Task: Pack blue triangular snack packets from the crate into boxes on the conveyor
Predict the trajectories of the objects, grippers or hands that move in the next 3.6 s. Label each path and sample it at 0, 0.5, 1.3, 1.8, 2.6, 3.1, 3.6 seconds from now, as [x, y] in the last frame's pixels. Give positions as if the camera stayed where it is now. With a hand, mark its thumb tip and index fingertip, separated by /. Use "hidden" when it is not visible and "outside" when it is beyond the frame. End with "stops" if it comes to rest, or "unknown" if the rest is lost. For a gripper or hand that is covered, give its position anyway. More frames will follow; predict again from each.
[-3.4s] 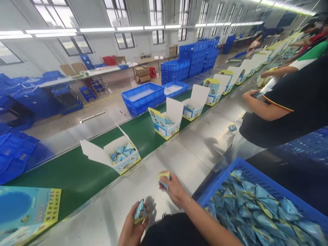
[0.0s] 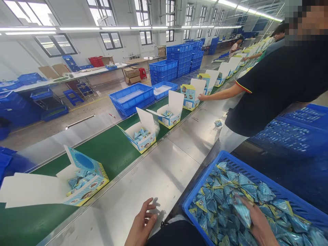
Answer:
blue triangular snack packet: [242, 213] [171, 168] [142, 210] [108, 208] [118, 204] [150, 202] [160, 129]
blue triangular snack packet: hidden [173, 183] [148, 216] [158, 195] [171, 169] [160, 208] [164, 134]
left hand: [154, 212]/[153, 200] [151, 212]/[150, 202] [143, 204]/[144, 199] [114, 203]/[103, 205] [122, 202]/[107, 201] [151, 206]/[143, 190] [143, 202]/[135, 193]
right hand: [237, 195]/[240, 195] [168, 171]/[167, 164] [140, 229]/[133, 200] unknown

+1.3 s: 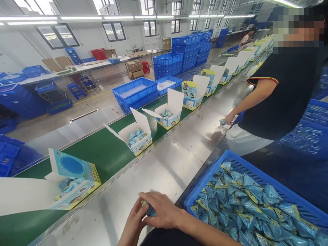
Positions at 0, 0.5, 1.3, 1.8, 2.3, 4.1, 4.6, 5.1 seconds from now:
blue triangular snack packet: [146, 205] [112, 202] [122, 198] [153, 199] [165, 126] hidden hidden hidden
blue triangular snack packet: [152, 212] [162, 192] [175, 167] [164, 205] [168, 130] hidden hidden hidden
left hand: [147, 200]/[147, 194] [118, 197]/[107, 198] [126, 197]/[111, 195] [155, 202]/[147, 186] [147, 199]/[139, 188] [158, 201]/[155, 191] [160, 199]/[158, 188] [162, 195]/[161, 183]

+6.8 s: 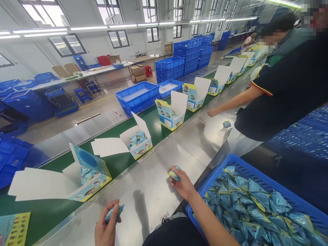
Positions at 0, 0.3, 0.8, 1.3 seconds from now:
blue triangular snack packet: [114, 213] [114, 211] [130, 203] [133, 201]
blue triangular snack packet: hidden [167, 177] [161, 184] [165, 178]
left hand: [125, 202]/[122, 203] [121, 201]/[119, 202] [135, 198]/[136, 197] [139, 198]/[139, 195]

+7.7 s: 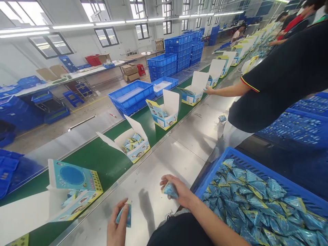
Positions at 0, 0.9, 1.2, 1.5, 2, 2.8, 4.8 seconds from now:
blue triangular snack packet: [124, 214] [93, 230] [86, 237] [102, 228] [105, 229] [176, 157] hidden
blue triangular snack packet: [170, 190] [186, 164] [180, 167] [174, 175] [175, 189] hidden hidden
left hand: [126, 201]/[129, 200] [107, 217]/[105, 212] [99, 221]/[96, 217] [103, 218]/[100, 216] [115, 212]/[111, 211] [152, 212]/[142, 198] [165, 214]/[161, 199]
right hand: [164, 180]/[161, 181] [180, 161]/[178, 161] [175, 163]/[176, 163] [170, 168]/[171, 171] [164, 180]/[167, 183] [173, 148]/[172, 150] [227, 211]/[231, 211]

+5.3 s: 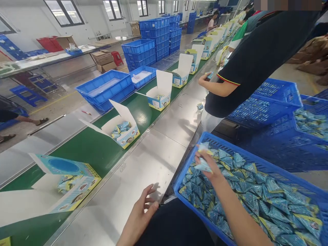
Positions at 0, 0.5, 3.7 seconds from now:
blue triangular snack packet: [203, 165] [137, 199] outside
blue triangular snack packet: [204, 149] hidden [147, 177]
left hand: [156, 200]/[154, 186] [139, 189]/[142, 187] [79, 228]/[78, 234]

